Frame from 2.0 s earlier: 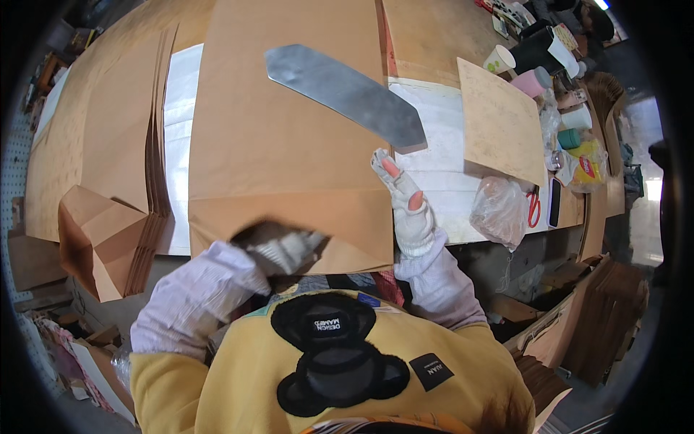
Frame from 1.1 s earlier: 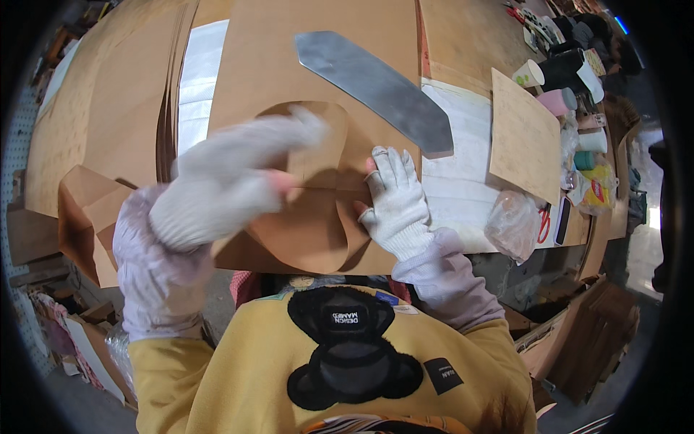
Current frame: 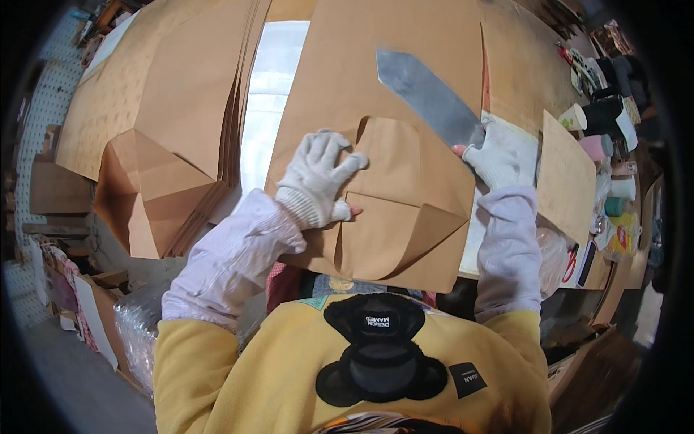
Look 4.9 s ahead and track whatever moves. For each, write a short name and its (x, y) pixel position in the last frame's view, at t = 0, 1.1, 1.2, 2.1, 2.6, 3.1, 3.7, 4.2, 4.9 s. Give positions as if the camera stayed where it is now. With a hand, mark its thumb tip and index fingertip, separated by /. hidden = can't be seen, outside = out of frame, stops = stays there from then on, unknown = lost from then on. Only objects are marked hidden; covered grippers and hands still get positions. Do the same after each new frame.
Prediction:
pointed metal plate: (434, 102) (356, 196) (354, 195) (370, 197) (368, 187) (380, 170) (378, 185) (436, 108) (449, 112)
brown paper bag: (380, 130) (377, 116) (380, 116) (383, 120) (385, 114) (387, 108) (388, 108) (383, 111) (161, 99)
left hand: (350, 207)/(358, 160) (310, 236)/(318, 202) (308, 236)/(317, 202) (300, 241)/(315, 206) (320, 203)/(321, 191) (332, 175)/(320, 145) (341, 190)/(347, 144) (274, 172)/(274, 165) (94, 179)/(95, 173)
right hand: (470, 136)/(490, 118) (409, 186)/(417, 168) (405, 187)/(414, 164) (377, 218)/(384, 183) (413, 234)/(430, 225) (415, 190)/(445, 172) (398, 213)/(417, 174) (472, 152)/(486, 133) (209, 157)/(202, 139)

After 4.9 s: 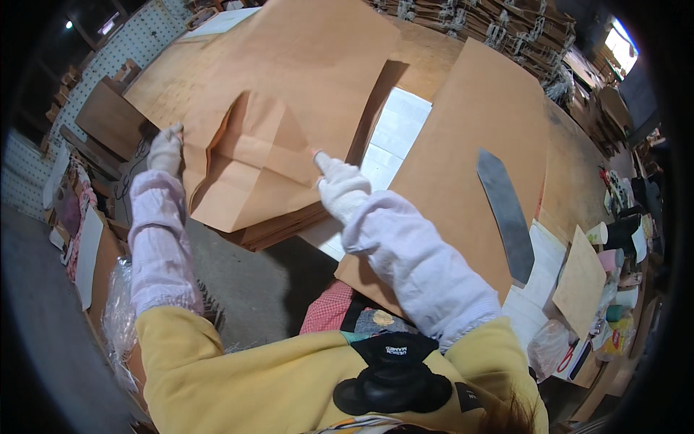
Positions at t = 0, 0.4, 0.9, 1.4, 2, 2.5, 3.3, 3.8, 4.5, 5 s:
brown paper bag: (284, 103) (305, 127) stops
brown paper bag: (461, 179) (461, 179) (471, 220) (479, 223) (473, 206) (471, 209) (481, 206) (507, 209) (497, 228) (492, 222)
left hand: (179, 133)/(182, 128) (187, 159)/(184, 146) (388, 231)/(404, 209) (357, 227)/(383, 214) (378, 205)/(365, 207) (376, 204)/(359, 204) (424, 229)/(436, 188) (431, 240)/(450, 211) (392, 282)/(401, 266) (456, 298)/(470, 287)
right hand: (321, 178)/(318, 159) (385, 250)/(391, 225) (501, 291)/(501, 294) (491, 298)/(497, 289) (493, 287)/(501, 284) (467, 278)/(488, 248) (480, 279)/(507, 253) (461, 279)/(484, 246) (525, 310)/(503, 276) (516, 296)/(507, 266)

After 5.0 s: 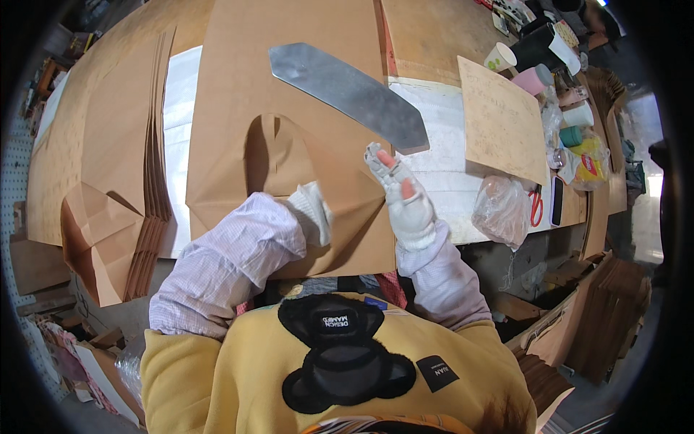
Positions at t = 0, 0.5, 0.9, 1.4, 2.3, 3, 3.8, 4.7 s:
pointed metal plate: (351, 92) (351, 92) (351, 92) (351, 92) (309, 139) (283, 195) (286, 195) (281, 175)
brown paper bag: (291, 125) (293, 104) (288, 131) (277, 131) (265, 76) (265, 111) (293, 113) (288, 112)
left hand: (343, 216)/(355, 193) (301, 157)/(303, 121) (154, 138)/(189, 112) (241, 223)/(225, 176) (275, 179)/(256, 149) (245, 246)/(238, 211) (231, 249)/(233, 212) (248, 221)/(242, 202)
right hand: (402, 184)/(377, 150) (339, 206)/(346, 161) (329, 205)/(337, 161) (310, 183)/(319, 141) (373, 130)/(380, 120) (337, 169)/(343, 159) (297, 221)/(292, 176) (343, 216)/(352, 196)

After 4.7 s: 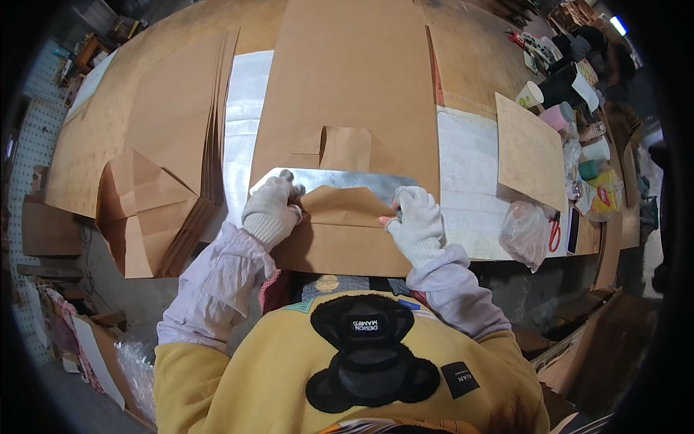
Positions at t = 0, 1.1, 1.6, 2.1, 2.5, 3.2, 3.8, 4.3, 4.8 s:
pointed metal plate: (338, 180) (340, 189) (386, 101) (398, 108) stops
brown paper bag: (349, 125) (350, 118) (337, 120) (330, 115) (329, 112) (335, 118) (259, 127) (174, 152) (168, 145)
left hand: (298, 219)/(294, 201) (291, 176)/(286, 145) (260, 194)/(260, 188) (268, 198)/(264, 195) (258, 202)/(258, 199) (257, 203)/(255, 199) (130, 163)/(136, 140) (130, 224)/(130, 223) (179, 227)/(176, 189)
right hand: (387, 226)/(398, 208) (380, 202)/(399, 169) (425, 119)/(432, 99) (300, 167)/(300, 168) (297, 172)/(302, 170) (365, 159)/(351, 116) (361, 172)/(363, 155) (214, 200)/(211, 198) (404, 204)/(412, 171)

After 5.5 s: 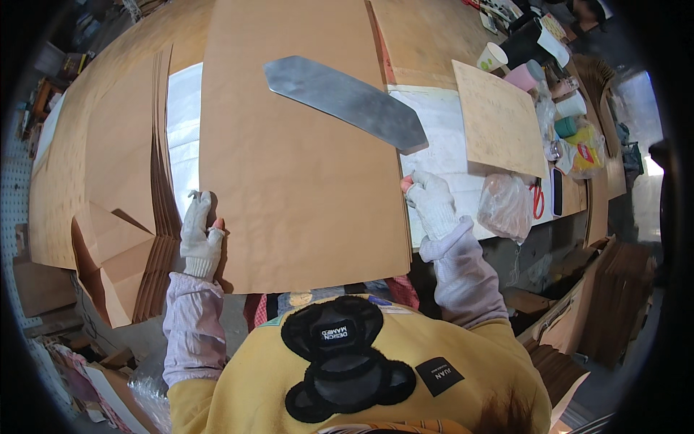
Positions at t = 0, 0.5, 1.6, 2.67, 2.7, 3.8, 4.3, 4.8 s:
brown paper bag: (301, 146) (297, 146) (258, 131) (273, 129) (273, 130) (296, 151) (308, 143) (293, 124)
left hand: (215, 225)/(206, 196) (216, 229)/(212, 197) (217, 195)/(216, 204) (268, 175)/(249, 131) (274, 159)/(256, 119) (274, 250)/(277, 233) (363, 215)/(373, 200) (309, 169)/(307, 137)
right hand: (404, 186)/(403, 187) (401, 188)/(404, 189) (391, 181)/(403, 151) (365, 198)/(370, 154) (367, 202)/(370, 159) (425, 209)/(387, 181) (369, 213)/(368, 168) (354, 211)/(357, 169)

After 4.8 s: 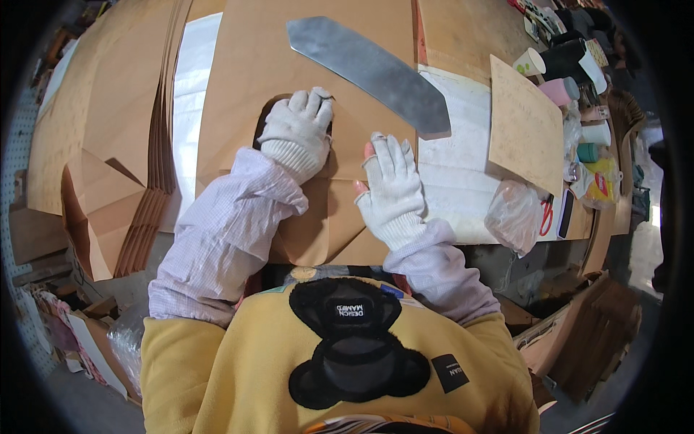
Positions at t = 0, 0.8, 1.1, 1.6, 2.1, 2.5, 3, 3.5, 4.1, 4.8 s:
pointed metal plate: (373, 72) (373, 72) (373, 72) (350, 76) (298, 178) (297, 178) (303, 176) (302, 175) (302, 147) (301, 172)
brown paper bag: (310, 85) (300, 105) (299, 104) (294, 101) (288, 89) (288, 89) (313, 91) (308, 95) (310, 90) (308, 89)
left hand: (319, 137)/(322, 102) (252, 205)/(245, 153) (259, 206)/(253, 159) (304, 170)/(288, 125) (249, 224)/(246, 189) (250, 225)/(246, 191) (238, 229)/(245, 191) (253, 231)/(255, 198) (257, 165)/(241, 129) (298, 199)/(310, 151)
right hand: (360, 188)/(371, 145) (329, 163)/(338, 117) (341, 137)/(354, 105) (414, 86)/(428, 78) (357, 151)/(364, 144) (350, 150)/(357, 143) (307, 203)/(311, 155) (334, 185)/(328, 163) (358, 187)/(378, 157) (326, 200)/(324, 160)

